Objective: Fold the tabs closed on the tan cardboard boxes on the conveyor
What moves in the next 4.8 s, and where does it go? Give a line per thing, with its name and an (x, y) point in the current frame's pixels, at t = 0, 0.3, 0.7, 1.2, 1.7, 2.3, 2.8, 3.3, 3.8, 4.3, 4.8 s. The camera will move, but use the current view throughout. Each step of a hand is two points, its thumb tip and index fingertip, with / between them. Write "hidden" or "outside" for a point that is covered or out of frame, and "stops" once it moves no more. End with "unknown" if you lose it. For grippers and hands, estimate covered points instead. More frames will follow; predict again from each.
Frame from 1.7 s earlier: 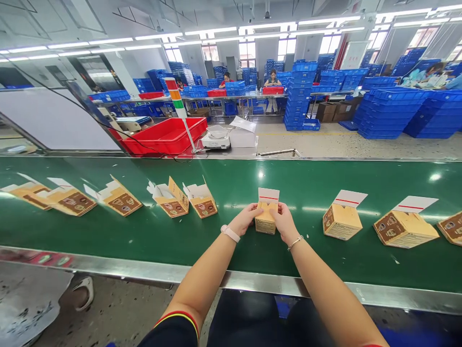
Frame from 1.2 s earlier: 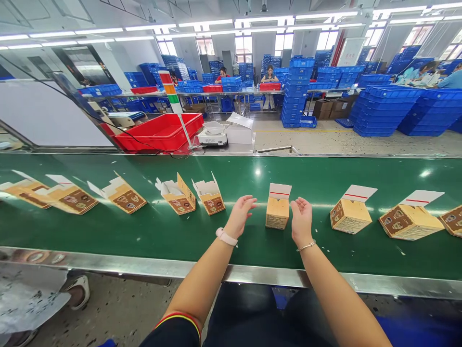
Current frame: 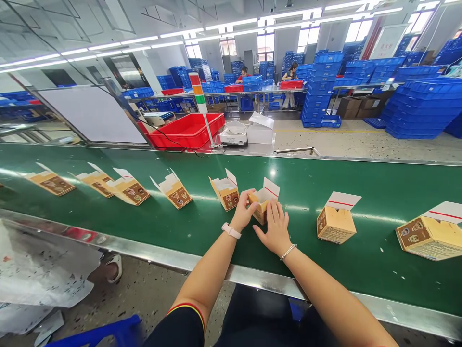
tan cardboard box: (263, 204) (269, 205) (278, 210) outside stops
tan cardboard box: (227, 193) (227, 193) (227, 193) (227, 193) (259, 192) (278, 199) (451, 209) stops
tan cardboard box: (175, 192) (175, 192) (175, 192) (175, 192) (175, 192) (175, 192) (175, 192) (240, 199) (244, 207) (247, 208) (267, 211)
left hand: (258, 202)/(256, 192) (263, 199)/(258, 204) (279, 207)/(273, 201) (245, 191)/(238, 188) (259, 195)/(257, 188) (274, 192)/(264, 176) (286, 192)/(281, 187) (233, 196)/(227, 191) (215, 204)/(208, 193) (247, 209)/(250, 214) (266, 210)/(261, 202)
right hand: (254, 224)/(264, 204) (271, 205)/(271, 209) (281, 207)/(291, 201) (266, 226)/(269, 212) (254, 205)/(258, 193) (279, 195)/(287, 193) (296, 200)/(309, 196) (238, 218)/(236, 200) (259, 211)/(265, 199) (253, 216)/(250, 203) (269, 206)/(274, 201)

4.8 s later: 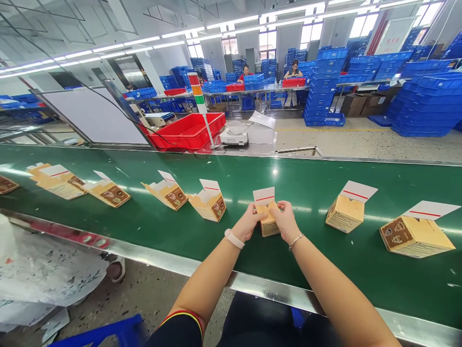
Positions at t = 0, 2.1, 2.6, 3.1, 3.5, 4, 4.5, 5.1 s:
tan cardboard box: (268, 216) outside stops
tan cardboard box: (209, 203) (209, 203) (209, 203) (209, 203) (301, 210) (313, 215) outside outside
tan cardboard box: (170, 194) (170, 194) (170, 194) (170, 194) (170, 194) (170, 194) (170, 194) (292, 210)

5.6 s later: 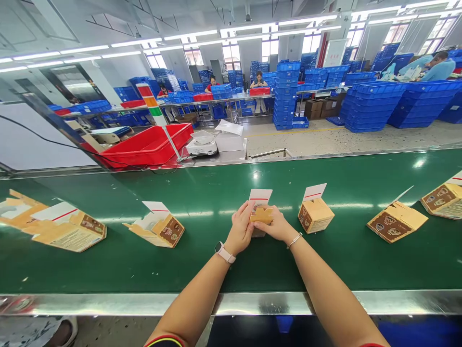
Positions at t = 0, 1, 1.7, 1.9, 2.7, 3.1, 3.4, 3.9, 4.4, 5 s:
tan cardboard box: (261, 215) (288, 220) (305, 223) (364, 221) stops
tan cardboard box: (159, 227) (159, 227) (159, 227) (159, 227) (244, 222) (247, 225) (247, 226) (355, 223) stops
tan cardboard box: (72, 229) (72, 229) (72, 229) (72, 229) (72, 229) (72, 229) (72, 229) (72, 229) (181, 221) (233, 225)
left hand: (251, 224)/(252, 203) (268, 214)/(271, 215) (296, 210)/(293, 204) (280, 204)/(275, 200) (236, 228)/(240, 221) (245, 218)/(240, 211) (248, 223)/(248, 211) (221, 219)/(208, 213) (197, 225)/(176, 213) (237, 233)/(242, 221)
right hand: (251, 226)/(250, 213) (267, 212)/(268, 217) (293, 208)/(296, 204) (315, 197)/(319, 195) (240, 237)/(238, 222) (251, 219)/(263, 211) (250, 222)/(258, 211) (261, 233)/(273, 218) (250, 248)/(250, 242) (242, 231)/(241, 233)

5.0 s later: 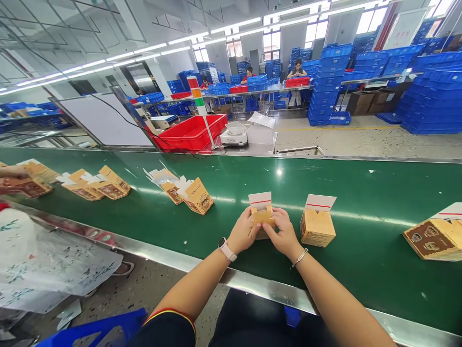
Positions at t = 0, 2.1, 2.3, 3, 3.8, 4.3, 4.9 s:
tan cardboard box: (262, 214) outside stops
tan cardboard box: (196, 197) (275, 210) (274, 214) (288, 215) (458, 252) stops
tan cardboard box: (172, 188) (172, 188) (172, 188) (172, 188) (172, 188) (268, 210) (292, 220)
left hand: (260, 224)/(266, 214) (267, 235)/(257, 211) (268, 240)/(257, 213) (280, 210)/(278, 215) (264, 200)/(245, 188) (267, 217)/(251, 199) (287, 224)/(291, 224)
right hand: (265, 222)/(264, 225) (269, 227)/(285, 204) (272, 225)/(283, 203) (288, 211)/(288, 201) (317, 215)/(333, 204) (274, 229)/(277, 207) (282, 228)/(283, 224)

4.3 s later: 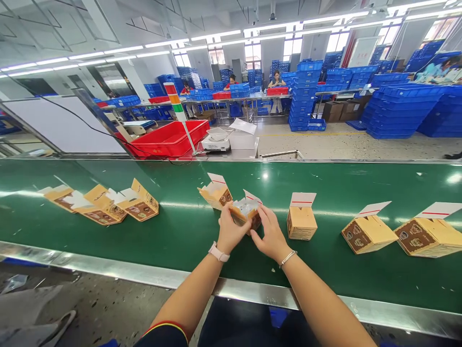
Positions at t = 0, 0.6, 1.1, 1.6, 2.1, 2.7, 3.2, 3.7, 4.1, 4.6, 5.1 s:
tan cardboard box: (245, 211) (267, 218) (280, 221) (294, 225) (322, 230) (322, 230) (322, 230) (322, 230) (322, 230) (322, 230) hidden
tan cardboard box: (217, 194) (217, 194) (217, 194) (217, 194) (217, 194) (278, 200) (286, 200) (320, 202) stops
tan cardboard box: (139, 202) (139, 202) (139, 202) (139, 202) (139, 202) (139, 202) (139, 202) (139, 202) (218, 209) (236, 210) (245, 209)
left hand: (248, 219)/(232, 202) (266, 224)/(270, 223) (276, 214)/(270, 199) (301, 222)/(300, 216) (245, 191)/(239, 182) (275, 198)/(274, 197) (291, 197)/(282, 192) (206, 209)/(194, 200) (224, 211)/(218, 204) (241, 212)/(239, 215) (248, 209)/(250, 208)
right hand: (254, 230)/(256, 208) (263, 228)/(263, 224) (290, 216)/(293, 226) (303, 220)/(309, 218) (273, 229)/(282, 214) (281, 196)/(284, 199) (292, 198)/(298, 195) (297, 198)/(311, 193) (224, 229)/(229, 204) (234, 217)/(235, 214) (245, 218)/(250, 207)

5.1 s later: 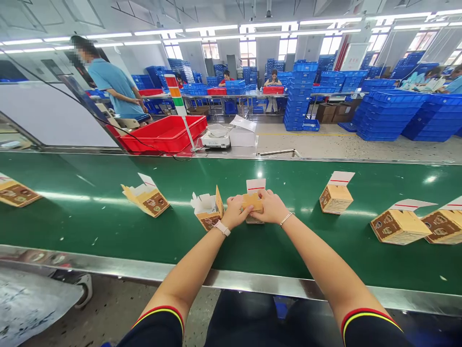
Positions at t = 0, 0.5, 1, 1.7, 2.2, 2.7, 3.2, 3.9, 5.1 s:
tan cardboard box: (254, 204) (263, 204) (276, 206) (294, 206) (305, 208) (316, 209) (329, 208) (345, 209) (345, 209)
left hand: (251, 206)/(253, 205) (262, 196)/(264, 200) (275, 204)/(266, 196) (291, 211)/(291, 203) (299, 200)/(287, 193) (314, 204)/(300, 197) (338, 216)/(338, 204) (287, 214)/(274, 198) (298, 222)/(291, 206)
right hand: (249, 214)/(252, 203) (261, 203)/(265, 206) (277, 204)/(283, 199) (294, 200)/(291, 203) (304, 197)/(302, 198) (317, 204)/(324, 203) (337, 206)/(332, 203) (336, 220)/(339, 211) (354, 224)/(367, 209)

